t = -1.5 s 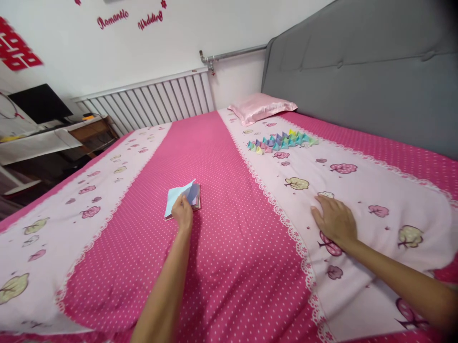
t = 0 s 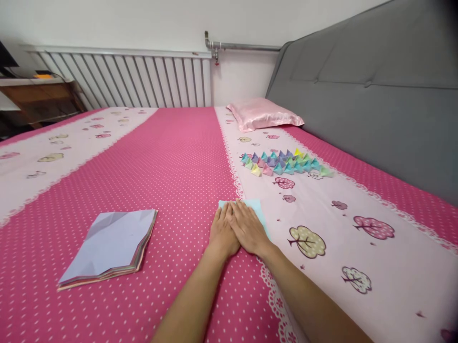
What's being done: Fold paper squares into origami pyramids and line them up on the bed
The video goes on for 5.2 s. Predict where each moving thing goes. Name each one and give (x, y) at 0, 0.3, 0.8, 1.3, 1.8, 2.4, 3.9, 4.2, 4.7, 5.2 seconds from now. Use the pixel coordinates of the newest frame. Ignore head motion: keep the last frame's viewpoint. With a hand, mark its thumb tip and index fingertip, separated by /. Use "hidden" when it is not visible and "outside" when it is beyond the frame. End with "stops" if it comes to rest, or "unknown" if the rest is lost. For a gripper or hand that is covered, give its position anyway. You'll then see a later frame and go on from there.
light blue paper square: (243, 218) (243, 218) (245, 222) (235, 222) (234, 246) (241, 220) (238, 221) (240, 221) (244, 220) (245, 215)
left hand: (242, 227)/(240, 206) (239, 222)/(231, 205) (226, 212)/(216, 216) (221, 215)/(222, 213) (223, 222)/(232, 216) (245, 224)/(242, 208) (232, 228)/(216, 206) (217, 208)/(215, 203) (234, 228)/(228, 204) (239, 223)/(236, 204)
right hand: (229, 217)/(231, 203) (234, 217)/(241, 202) (261, 203)/(265, 192) (266, 192)/(263, 187) (249, 223)/(240, 209) (251, 208)/(259, 192) (250, 218)/(255, 202) (269, 210)/(270, 192) (258, 223)/(251, 208) (254, 220)/(249, 201)

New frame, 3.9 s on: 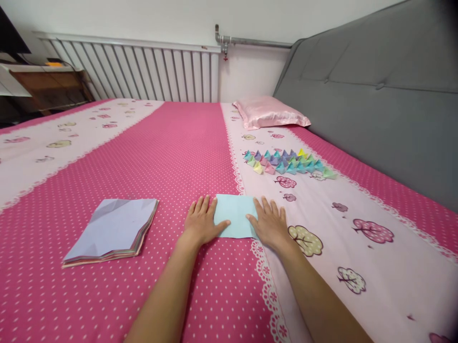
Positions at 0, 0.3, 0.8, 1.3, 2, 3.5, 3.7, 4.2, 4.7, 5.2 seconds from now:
light blue paper square: (237, 215) (238, 216) (242, 215) (244, 209) (242, 197) (249, 198) (231, 211) (231, 213) (245, 203) (251, 204)
left hand: (230, 221)/(216, 200) (217, 201)/(215, 197) (231, 221)/(228, 199) (238, 216)/(235, 198) (228, 200)/(228, 198) (219, 188)/(229, 198) (223, 192)/(233, 194) (223, 198)/(229, 199) (226, 196)/(225, 186) (243, 209)/(244, 215)
right hand: (249, 214)/(255, 199) (267, 206)/(270, 190) (256, 218)/(250, 204) (252, 215)/(248, 196) (257, 199)/(258, 195) (255, 206)/(251, 197) (245, 218)/(230, 216) (244, 220)/(231, 214) (255, 200)/(257, 201) (250, 205)/(253, 196)

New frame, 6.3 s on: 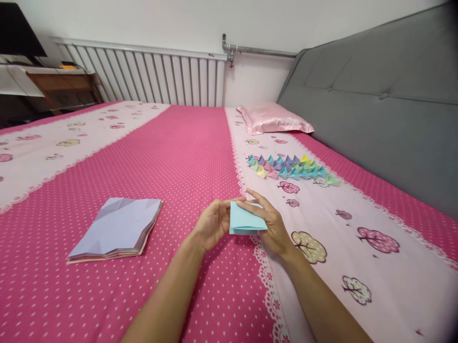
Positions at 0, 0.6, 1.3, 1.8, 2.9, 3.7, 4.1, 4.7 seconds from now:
light blue paper square: (245, 218) (246, 226) (249, 209) (243, 214) (242, 203) (239, 216) (251, 224) (249, 220)
left hand: (234, 201)/(248, 200) (248, 217)/(243, 207) (247, 209)/(244, 208) (240, 201)/(239, 208) (226, 193)/(236, 199) (240, 206)/(240, 204) (253, 226)/(250, 210) (243, 230)/(251, 218)
right hand: (251, 215)/(240, 202) (247, 212)/(243, 209) (251, 210)/(251, 206) (247, 212)/(244, 209) (254, 205)/(251, 200) (255, 207)/(245, 200) (255, 206)/(253, 203) (259, 205)/(259, 201)

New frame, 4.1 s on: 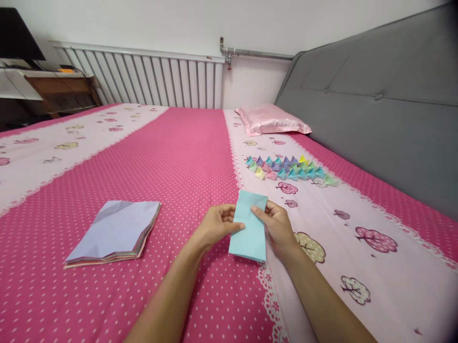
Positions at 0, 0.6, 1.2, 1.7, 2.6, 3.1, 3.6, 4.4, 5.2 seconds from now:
light blue paper square: (249, 226) (248, 222) (238, 236) (240, 226) (243, 229) (245, 213) (237, 203) (242, 223) (238, 224)
left hand: (251, 227)/(248, 212) (242, 232)/(249, 220) (243, 214)/(244, 227) (246, 215)/(246, 223) (249, 217)/(243, 217) (235, 204)/(229, 199) (243, 206)/(242, 209) (243, 210)/(245, 220) (242, 207)/(243, 220)
right hand: (253, 208)/(251, 205) (258, 207)/(258, 202) (257, 219)/(254, 221) (251, 211)/(251, 203) (261, 200)/(250, 205) (249, 209)/(247, 204) (252, 218)/(238, 216) (251, 213)/(250, 209) (242, 217)/(243, 207)

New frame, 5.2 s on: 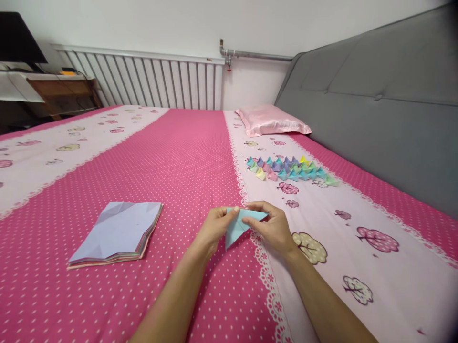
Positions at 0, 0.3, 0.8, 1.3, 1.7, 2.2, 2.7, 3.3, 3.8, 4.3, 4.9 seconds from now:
light blue paper square: (240, 224) (243, 219) (247, 220) (248, 217) (245, 211) (244, 211) (256, 221) (249, 222) (247, 222) (240, 233) outside
left hand: (243, 207)/(245, 220) (242, 204)/(247, 214) (243, 210)/(242, 215) (240, 207)/(240, 213) (231, 206)/(236, 209) (231, 206)/(236, 208) (249, 209)/(252, 202) (244, 217)/(249, 200) (245, 215)/(248, 202) (237, 225)/(235, 206) (211, 325)/(216, 289)
right hand: (244, 218)/(245, 207) (253, 207)/(253, 204) (261, 200)/(258, 201) (255, 207)/(253, 200) (257, 206)/(248, 203) (250, 214)/(247, 206) (248, 214)/(246, 204) (250, 214)/(242, 205) (250, 215)/(238, 204) (252, 224)/(238, 208) (220, 289)/(212, 272)

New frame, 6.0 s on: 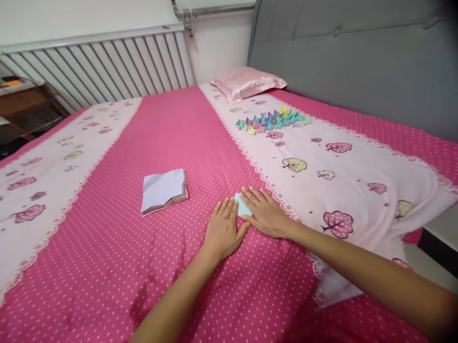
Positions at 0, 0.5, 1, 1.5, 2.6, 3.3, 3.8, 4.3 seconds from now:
left hand: (249, 224)/(238, 202) (250, 222)/(239, 201) (245, 217)/(239, 202) (240, 214)/(240, 212) (239, 214)/(239, 203) (239, 214)/(239, 203) unknown
right hand: (242, 217)/(239, 195) (248, 194)/(240, 184) (241, 204)/(230, 194) (242, 202)/(234, 191) (287, 261)/(286, 261) unknown

